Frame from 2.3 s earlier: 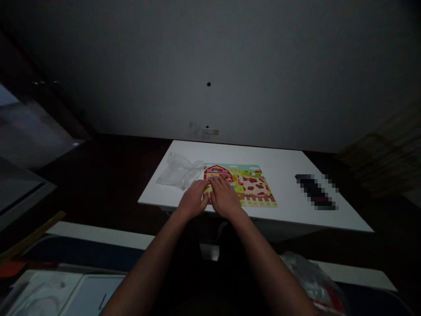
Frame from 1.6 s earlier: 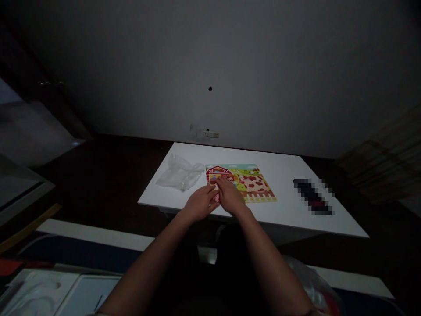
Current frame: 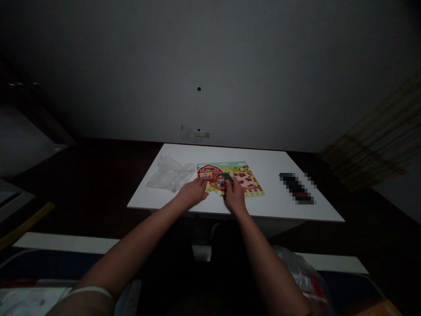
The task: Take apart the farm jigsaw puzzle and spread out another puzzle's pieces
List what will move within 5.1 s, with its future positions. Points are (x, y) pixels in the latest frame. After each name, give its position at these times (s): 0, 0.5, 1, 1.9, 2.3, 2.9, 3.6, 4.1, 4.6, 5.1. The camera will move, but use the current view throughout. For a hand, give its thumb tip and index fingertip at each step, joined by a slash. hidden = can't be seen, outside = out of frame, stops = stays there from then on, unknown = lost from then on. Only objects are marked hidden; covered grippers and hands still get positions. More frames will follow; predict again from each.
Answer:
handful of puzzle pieces: (226, 181) (225, 178) (229, 181) (229, 183) (228, 183) (228, 184) (230, 184) (229, 184) (230, 184) (236, 184)
left hand: (206, 193)/(207, 184) (209, 180)/(204, 180) (219, 196)/(218, 178) (216, 191)/(221, 181) (210, 178)/(214, 170) (215, 186)/(213, 172) (214, 185)/(215, 179) (210, 183)/(218, 176) (213, 178)/(216, 174) (223, 184)/(225, 175)
right hand: (227, 180)/(224, 181) (227, 176)/(224, 178) (230, 179)/(226, 182) (230, 179)/(226, 185) (230, 180)/(229, 188) (230, 181)/(229, 180) (230, 182)/(229, 181) (231, 181)/(230, 182) (232, 180)/(231, 181) (241, 178)/(242, 180)

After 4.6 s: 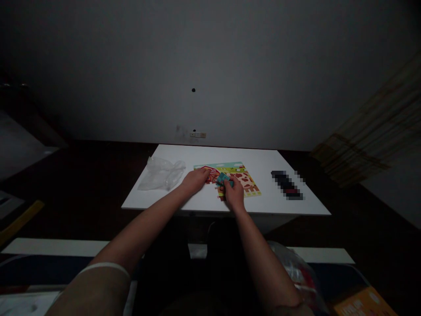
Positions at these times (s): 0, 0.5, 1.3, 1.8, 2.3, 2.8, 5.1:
handful of puzzle pieces: (224, 183) (229, 183) (230, 183) (229, 183) (229, 183) (229, 182) (203, 179)
left hand: (207, 178)/(210, 173) (217, 183)/(219, 174) (216, 179)/(218, 177) (215, 180)/(217, 180) (219, 182)/(219, 173) (218, 178)/(220, 174) (200, 173)/(207, 169)
right hand: (225, 179)/(224, 180) (234, 177)/(235, 179) (234, 178)/(235, 179) (234, 178)/(235, 179) (233, 178)/(235, 179) (233, 178)/(234, 179) (202, 175)/(204, 172)

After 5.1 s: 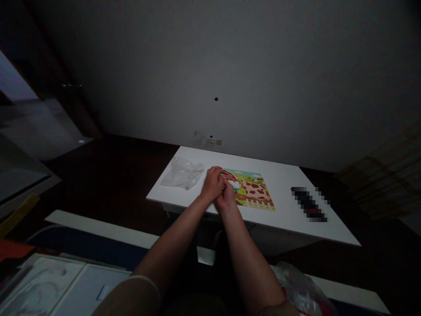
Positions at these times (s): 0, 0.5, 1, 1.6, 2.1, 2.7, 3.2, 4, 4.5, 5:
translucent plastic bag: (182, 174) (182, 174) (177, 166) (188, 163) (191, 169) (189, 167) (192, 173) stops
handful of puzzle pieces: (222, 183) (223, 181) (215, 183) (199, 168) (194, 157) hidden hidden hidden hidden hidden
left hand: (220, 177)/(227, 174) (225, 178)/(229, 173) (189, 177)/(192, 174) (191, 171)/(199, 161) (190, 168)/(193, 154) (181, 165)/(183, 155) (184, 171)/(191, 159) (187, 167)/(191, 161) (226, 202)/(234, 195) (230, 197)/(230, 185)

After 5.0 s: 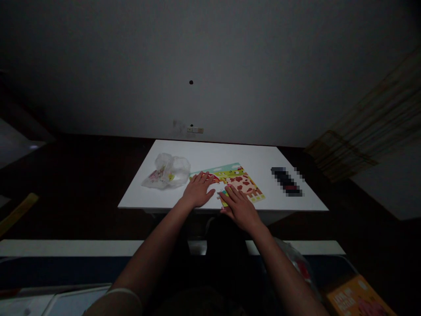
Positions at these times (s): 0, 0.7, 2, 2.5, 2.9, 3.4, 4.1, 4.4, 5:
left hand: (214, 190)/(213, 177) (214, 190)/(211, 176) (237, 210)/(236, 194) (236, 203)/(245, 195) (229, 195)/(241, 188) (225, 196)/(230, 186) (230, 195)/(233, 189) (235, 211)/(240, 192) (234, 204)/(231, 196)
right hand: (224, 208)/(218, 195) (231, 185)/(226, 179) (243, 202)/(234, 190) (249, 194)/(242, 187) (242, 205)/(239, 188) (229, 198)/(227, 190) (240, 198)/(232, 185) (240, 194)/(234, 184) (241, 198)/(234, 186)

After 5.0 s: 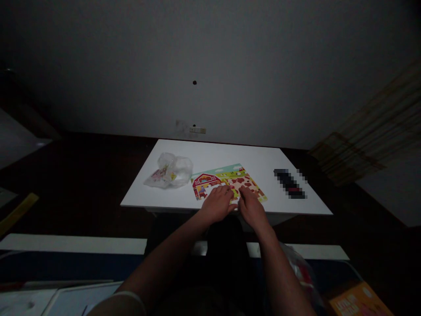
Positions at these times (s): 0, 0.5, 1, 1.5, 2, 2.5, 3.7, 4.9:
left hand: (236, 205)/(233, 197) (233, 199)/(232, 189) (233, 201)/(232, 188) (231, 202)/(230, 187) (229, 202)/(233, 187) (229, 202)/(231, 184) (187, 181)/(187, 171) (187, 187)/(191, 180)
right hand: (243, 199)/(236, 187) (242, 200)/(237, 188) (242, 199)/(237, 188) (244, 198)/(240, 188) (240, 202)/(237, 187) (236, 196)/(231, 189) (203, 186)/(202, 181) (196, 201)/(194, 188)

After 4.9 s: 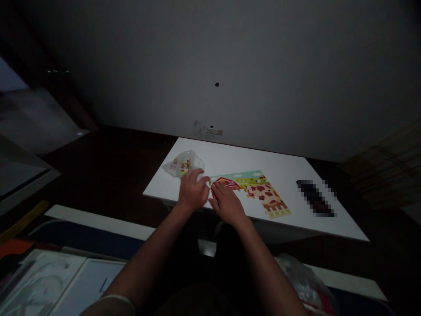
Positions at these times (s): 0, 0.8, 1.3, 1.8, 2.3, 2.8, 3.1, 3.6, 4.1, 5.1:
farm jigsaw puzzle: (249, 189) (247, 179) (244, 178) stops
stack of puzzle pieces: hidden hidden hidden (232, 199) (240, 196) (230, 192) (224, 193) (238, 194) (238, 197) (241, 195)
left hand: (205, 185)/(209, 179) (230, 215)/(232, 197) (231, 213)/(231, 200) (229, 202)/(231, 197) (228, 216)/(232, 196) (224, 197)/(226, 194) (218, 198)/(221, 187) (229, 213)/(233, 196) (236, 213)/(235, 204) (241, 200)/(237, 201)
right hand: (212, 200)/(210, 187) (236, 217)/(227, 206) (238, 208)/(231, 199) (238, 202)/(232, 194) (244, 198)/(241, 192) (233, 197)/(229, 189) (228, 198)/(222, 190) (244, 195)/(241, 188) (243, 199)/(240, 192) (244, 201)/(243, 192)

